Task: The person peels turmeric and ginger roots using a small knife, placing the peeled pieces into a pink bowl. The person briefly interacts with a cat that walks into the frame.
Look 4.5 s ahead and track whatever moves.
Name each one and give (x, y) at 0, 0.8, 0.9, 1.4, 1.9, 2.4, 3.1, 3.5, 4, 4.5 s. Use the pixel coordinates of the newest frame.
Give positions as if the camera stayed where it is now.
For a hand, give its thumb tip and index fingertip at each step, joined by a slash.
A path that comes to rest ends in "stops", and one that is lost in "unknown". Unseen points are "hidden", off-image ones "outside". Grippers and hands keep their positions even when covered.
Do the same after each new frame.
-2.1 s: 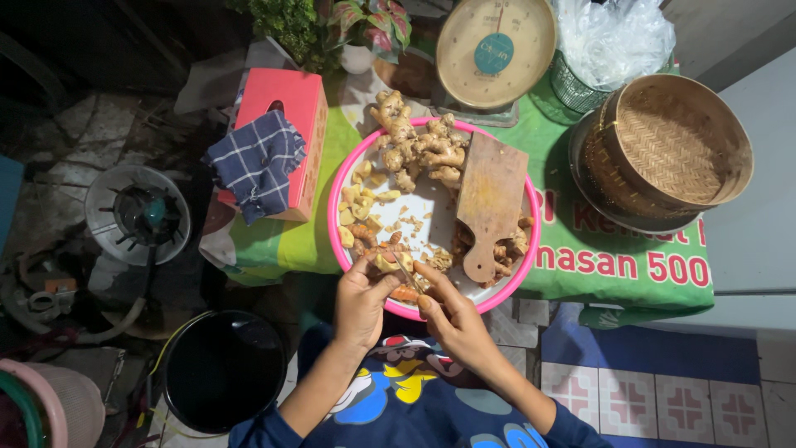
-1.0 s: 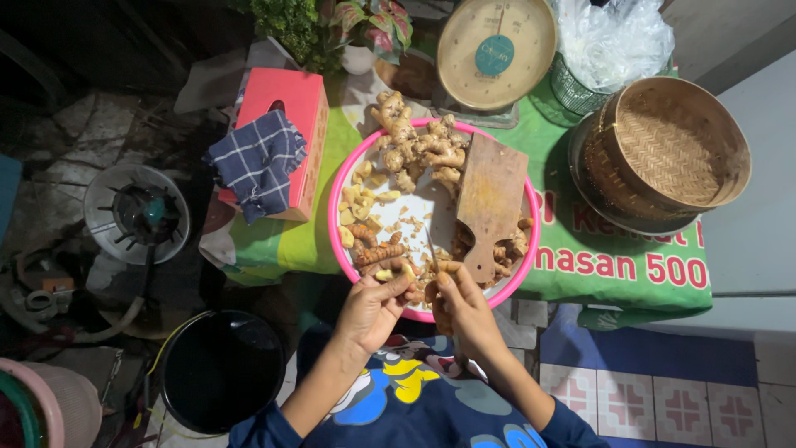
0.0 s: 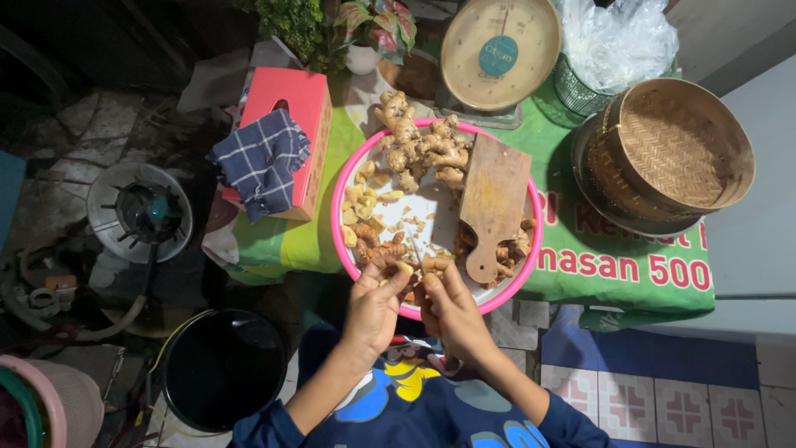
small knife: (419, 265) (414, 284) (414, 282) (426, 257) (404, 282) (405, 281) (409, 277) (415, 275) (433, 264) (405, 279)
left hand: (401, 272)/(396, 258) (383, 261)/(398, 259) (388, 263)/(401, 259) (393, 265)/(411, 252) (393, 272)/(393, 248) (391, 276)/(393, 249) (402, 275)/(399, 258) (403, 276)/(403, 260) (392, 271)/(396, 250) (395, 278)/(394, 254)
right hand: (429, 276)/(421, 266) (428, 286)/(413, 273) (424, 291)/(410, 272) (436, 284)/(423, 265) (417, 305)/(414, 269) (416, 304)/(410, 266) (419, 297)/(415, 265) (423, 288)/(418, 265) (440, 284)/(434, 257) (418, 302)/(412, 268)

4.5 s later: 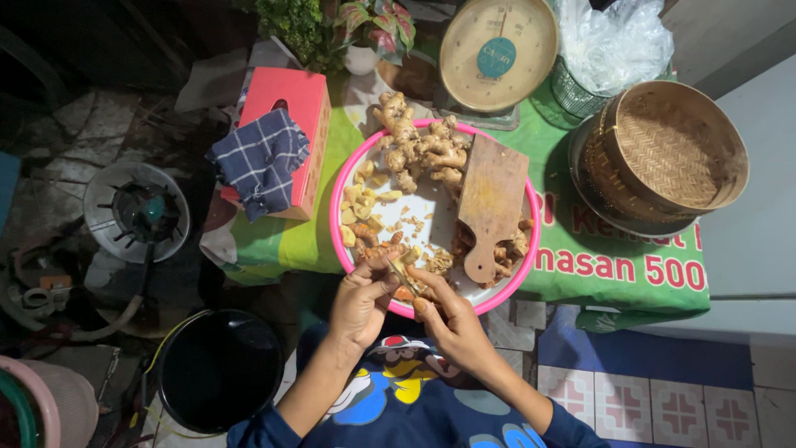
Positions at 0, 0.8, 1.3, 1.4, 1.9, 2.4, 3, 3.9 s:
small knife: (404, 281) (411, 276) (419, 262) (431, 261) (432, 271) (402, 280) (415, 280) (410, 286)
right hand: (417, 304)/(411, 270) (418, 293)/(416, 267) (436, 286)/(424, 265) (443, 283)/(431, 262) (440, 278)/(432, 262) (415, 304)/(411, 268) (421, 294)/(414, 272) (417, 305)/(410, 271)

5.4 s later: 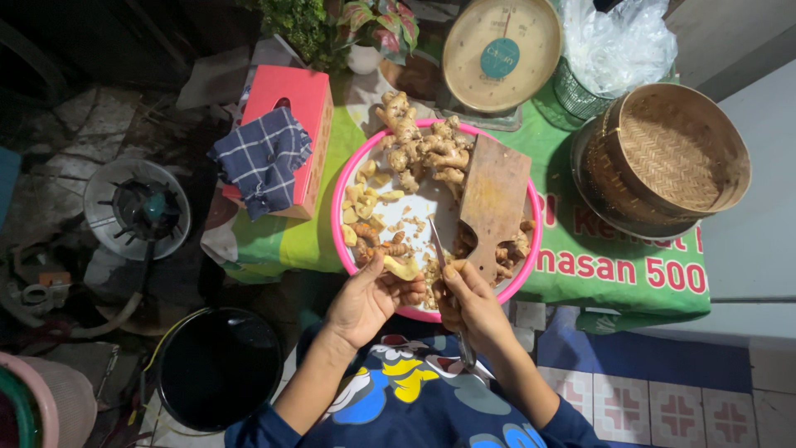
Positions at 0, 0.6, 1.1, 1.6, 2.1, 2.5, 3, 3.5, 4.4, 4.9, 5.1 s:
small knife: (440, 253) (437, 255) (418, 289) (450, 254) (464, 253) (462, 250) (457, 253) (463, 238) hidden hidden (441, 265)
small ginger piece: (400, 268) (403, 266) (409, 269) (366, 239) hidden hidden hidden hidden hidden hidden hidden
wooden cutting board: (494, 199) (494, 199) (494, 199) (494, 199) (494, 199) (494, 199) (494, 199) (494, 199) (500, 188) (397, 188) (402, 190)
ridged turmeric root: (383, 251) (383, 251) (383, 251) (383, 251) (383, 251) (396, 250) (405, 247) (420, 258) stops
left hand: (375, 252)/(405, 260) (406, 278)/(405, 254) (400, 284)/(407, 261) (362, 252)/(362, 233) (371, 225)/(372, 220) (399, 271)/(390, 242) (409, 266)/(392, 241) (417, 282)/(408, 248) (424, 243)/(439, 240) (388, 250)/(386, 244) (394, 256)/(392, 252)
right hand: (451, 269)/(445, 278) (448, 272)/(437, 278) (424, 294)/(419, 264) (460, 269)/(441, 265) (473, 266)/(447, 263) (473, 262)/(446, 263) (465, 269)/(442, 266) (456, 270)/(466, 252) (470, 261)/(489, 244) (412, 301)/(413, 270) (414, 285)/(416, 262)

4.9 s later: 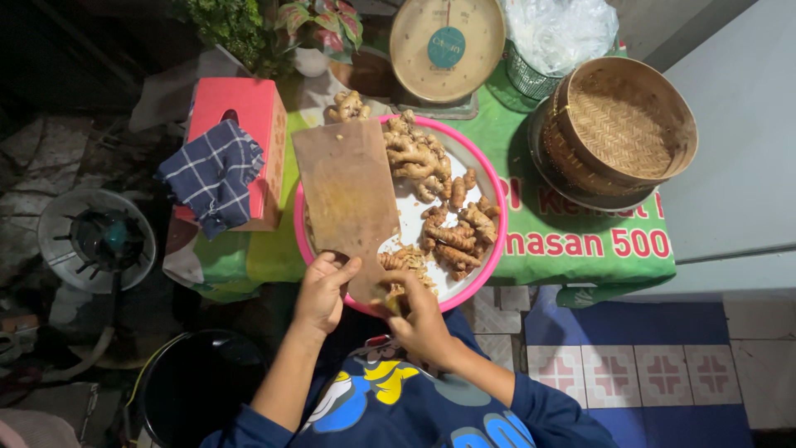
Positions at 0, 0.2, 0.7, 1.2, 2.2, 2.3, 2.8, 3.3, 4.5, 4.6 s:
small knife: hidden (409, 269) (491, 244) (475, 243) hidden hidden (377, 215) (389, 220) (431, 216) (431, 216)
wooden cutting board: (350, 199) (355, 201) (454, 166) (453, 174) (442, 153) stops
left hand: (356, 261)/(352, 255) (362, 266)/(359, 262) (356, 259)/(355, 244) (387, 283)/(389, 254) (344, 249)/(345, 233) (342, 249)/(349, 234) (364, 251)/(361, 229) (369, 237)/(374, 220) (420, 164)/(418, 132) (420, 165)/(419, 136)
right hand: (383, 310)/(379, 278) (384, 292)/(384, 270) (475, 237)/(471, 222) (489, 248)/(487, 220) (394, 275)/(396, 264) (394, 274)/(398, 260) (393, 260)/(391, 229) (426, 231)/(419, 218) (516, 54)/(518, 46) (515, 52)/(516, 55)

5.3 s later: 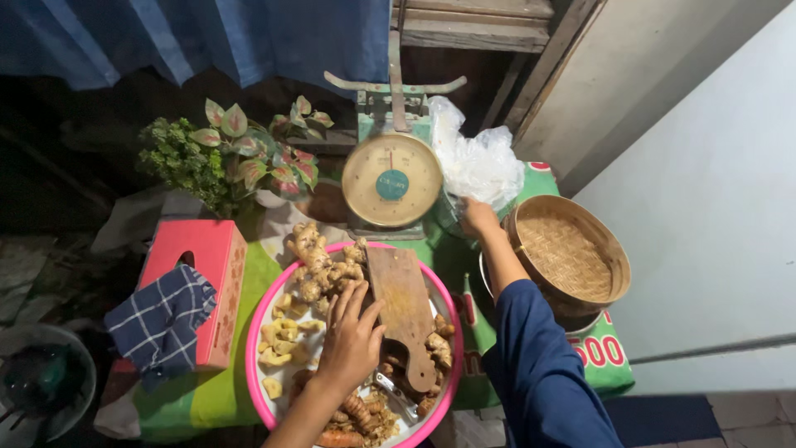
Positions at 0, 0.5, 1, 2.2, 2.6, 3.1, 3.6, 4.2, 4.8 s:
clear plastic bag: hidden (466, 197) (448, 273) (360, 379) (364, 387) (354, 435) (364, 393) (314, 359) (324, 382)
left hand: (381, 329)/(380, 304) (377, 332)/(373, 310) (389, 334)/(376, 302) (296, 384)/(271, 375) (362, 404)/(360, 404) (343, 400)/(339, 382) (359, 429)/(366, 408) (309, 370)/(313, 342) (285, 397)/(323, 348)
right hand: (464, 211)/(461, 201) (454, 213)/(459, 201) (459, 279)/(446, 265) (398, 384)/(406, 359) (357, 409)/(372, 373) (359, 409)/(358, 387) (368, 399)/(369, 392) outside/(311, 439) outside

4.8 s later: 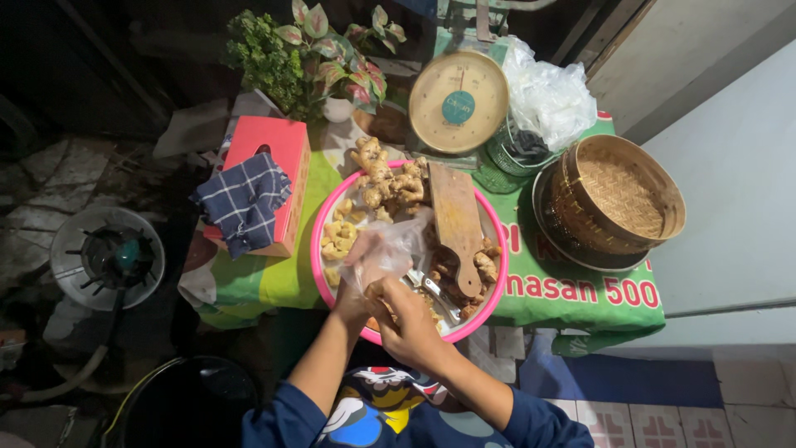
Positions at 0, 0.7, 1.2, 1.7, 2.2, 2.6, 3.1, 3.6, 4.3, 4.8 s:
small knife: (427, 285) (427, 285) (427, 285) (427, 285) (427, 285) (400, 258) (401, 252) (409, 264) (431, 264) (435, 255)
clear plastic bag: (388, 253) (361, 259) (364, 257) (358, 268) (369, 282) (326, 289) (326, 295) (344, 294) (355, 308) (333, 307)
curved turmeric root: (367, 271) (367, 271) (367, 271) (367, 271) (367, 271) (367, 271) (367, 271) (382, 269) (402, 267) (372, 260)
left hand: (354, 261)/(382, 232) (350, 233)/(359, 203) (338, 210)/(377, 190) (393, 255)/(394, 238) (402, 273)/(401, 261) (352, 253)/(353, 254) (354, 267)/(359, 256) (370, 275)/(378, 269) (388, 274)/(388, 253) (368, 273)/(370, 251)
right hand: (371, 305)/(372, 298) (351, 334)/(351, 327) (357, 322)/(350, 305) (376, 299)/(386, 263) (339, 362)/(332, 351) (424, 286)/(416, 261) (400, 286)/(408, 269) (413, 290)/(421, 284) (404, 284)/(410, 273) (424, 277)/(428, 253)

